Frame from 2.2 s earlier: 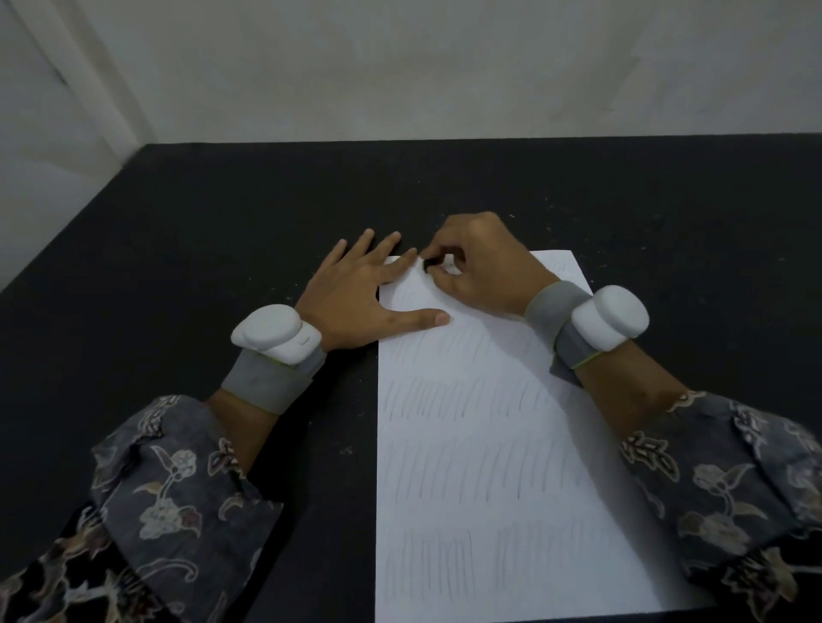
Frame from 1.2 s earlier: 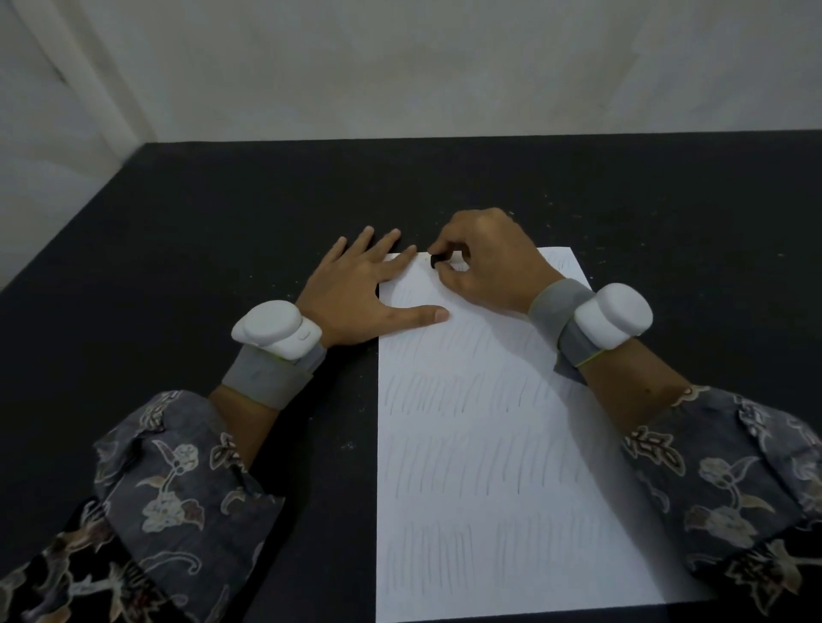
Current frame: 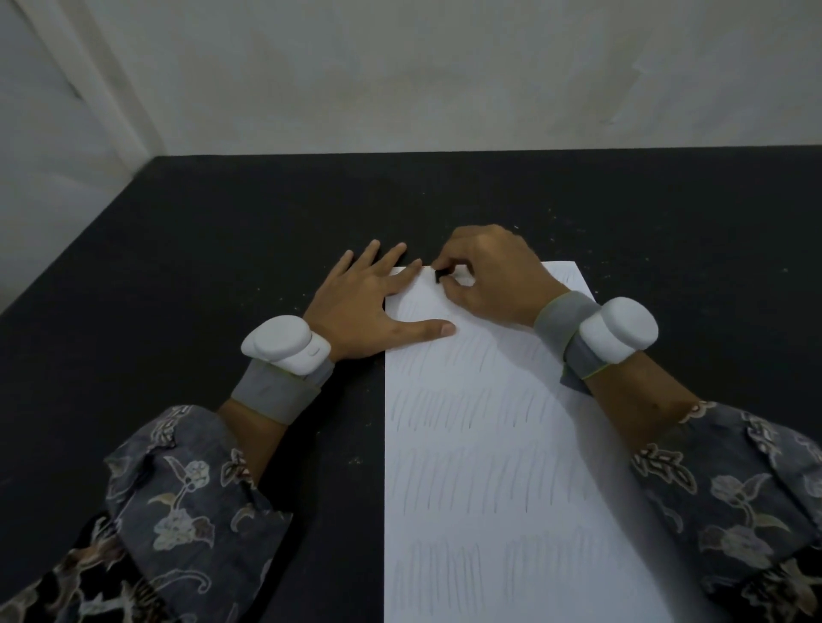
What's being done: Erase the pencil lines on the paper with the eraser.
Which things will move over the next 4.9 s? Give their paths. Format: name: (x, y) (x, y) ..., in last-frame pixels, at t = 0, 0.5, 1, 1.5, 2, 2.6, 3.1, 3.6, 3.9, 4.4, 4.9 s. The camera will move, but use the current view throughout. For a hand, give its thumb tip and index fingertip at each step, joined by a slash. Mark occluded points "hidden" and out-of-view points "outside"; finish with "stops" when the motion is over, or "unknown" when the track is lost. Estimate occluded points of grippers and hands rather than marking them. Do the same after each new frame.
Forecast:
small black eraser: (442, 274) (445, 277) (448, 274) (440, 281) (447, 274) (444, 282) (441, 263) (419, 284) (423, 282) (438, 269) (473, 228)
right hand: (438, 274)/(432, 266) (440, 277)/(433, 267) (444, 272)/(438, 261) (437, 280)/(429, 270) (445, 275)/(437, 266) (443, 282)/(434, 272) (437, 259)/(431, 251) (417, 282)/(410, 274) (421, 279)/(414, 270) (434, 262)/(426, 252) (477, 233)/(474, 225)

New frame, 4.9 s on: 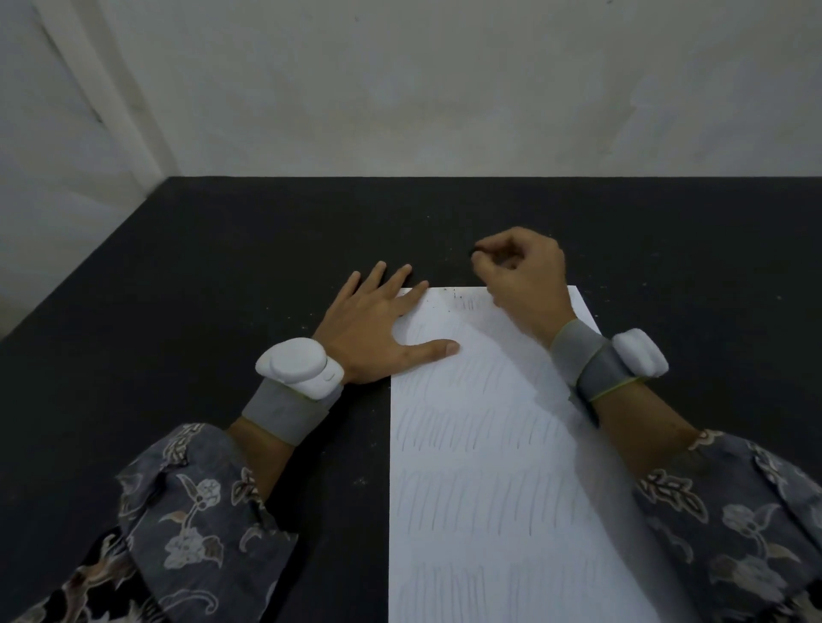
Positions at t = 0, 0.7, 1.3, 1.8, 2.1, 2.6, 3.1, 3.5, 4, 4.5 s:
small black eraser: (475, 251) (482, 259) (468, 281) (454, 292) (444, 297) (432, 302) (441, 308) (435, 300) (431, 312) (424, 303)
left hand: (456, 346)/(430, 275) (459, 332)/(440, 274) (453, 334)/(472, 293) (456, 337)/(442, 281) (466, 350)/(432, 276) (467, 355)/(407, 272) (465, 353)/(397, 272) stops
right hand: (478, 256)/(475, 248) (485, 259)/(483, 252) (474, 285)/(465, 282) (460, 294)/(454, 290) (445, 297)/(436, 284) (430, 303)/(422, 292) (439, 309)/(430, 300) (434, 304)/(427, 299) (431, 310)/(423, 306) (425, 304)/(417, 299)

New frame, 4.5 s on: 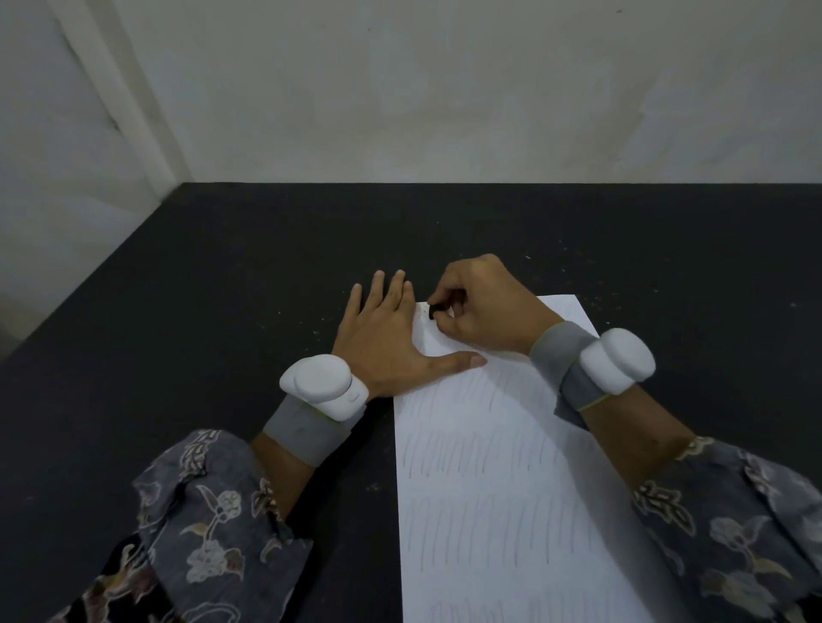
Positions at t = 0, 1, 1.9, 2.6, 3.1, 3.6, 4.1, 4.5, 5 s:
small black eraser: (435, 310) (450, 319) (469, 288) (452, 307) (465, 301) (476, 300) (451, 305) (463, 306) (491, 300)
left hand: (480, 361)/(409, 277) (478, 355)/(446, 288) stops
right hand: (437, 310)/(428, 305) (449, 320)/(439, 314) (464, 294)/(467, 279) (453, 304)/(442, 298) (467, 300)/(457, 296) (481, 297)/(468, 298) (455, 305)/(448, 309) (467, 306)/(456, 308) (499, 300)/(488, 300)

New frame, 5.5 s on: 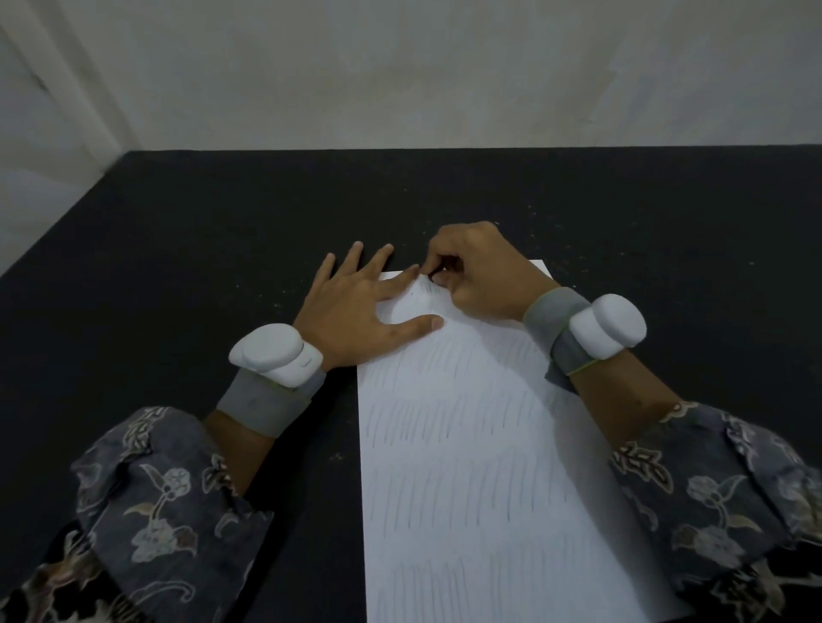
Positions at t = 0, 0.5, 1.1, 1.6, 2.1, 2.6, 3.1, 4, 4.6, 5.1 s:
small black eraser: (433, 274) (436, 275) (428, 275) (429, 274) (432, 272) (420, 274) (443, 268) (434, 272) (449, 266) (433, 271)
right hand: (441, 275)/(428, 277) (447, 274)/(434, 279) (438, 275)/(425, 280) (440, 273)/(427, 277) (441, 268)/(425, 273) (429, 275)/(416, 280) (451, 267)/(437, 268) (439, 271)/(426, 275) (457, 265)/(442, 268) (441, 272)/(427, 275)

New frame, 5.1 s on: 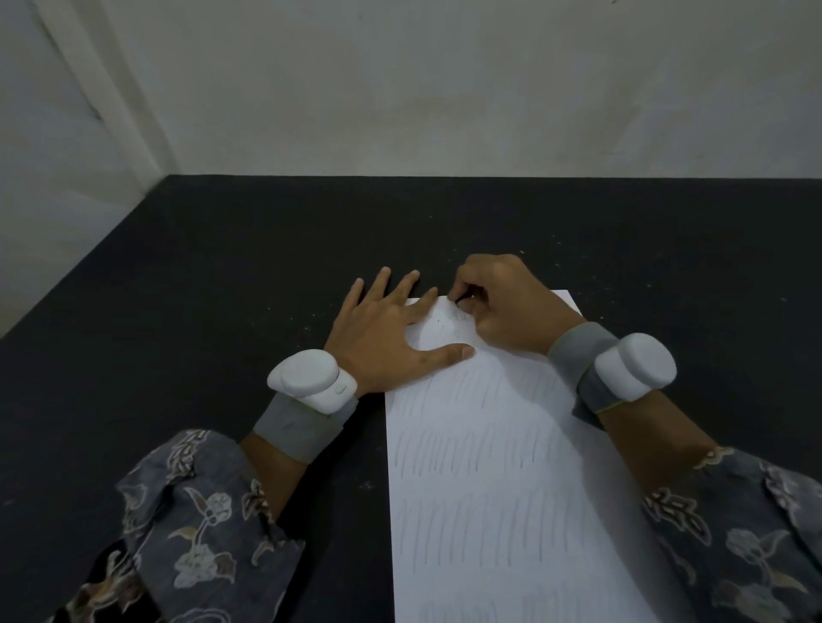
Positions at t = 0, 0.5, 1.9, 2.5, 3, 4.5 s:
small black eraser: (460, 301) (470, 299) (482, 300) (468, 304) (480, 301) (451, 308)
right hand: (468, 302)/(454, 304) (475, 298)/(463, 301) (488, 301)/(472, 303) (475, 306)/(461, 308) (484, 301)/(469, 301) (459, 308)/(446, 311)

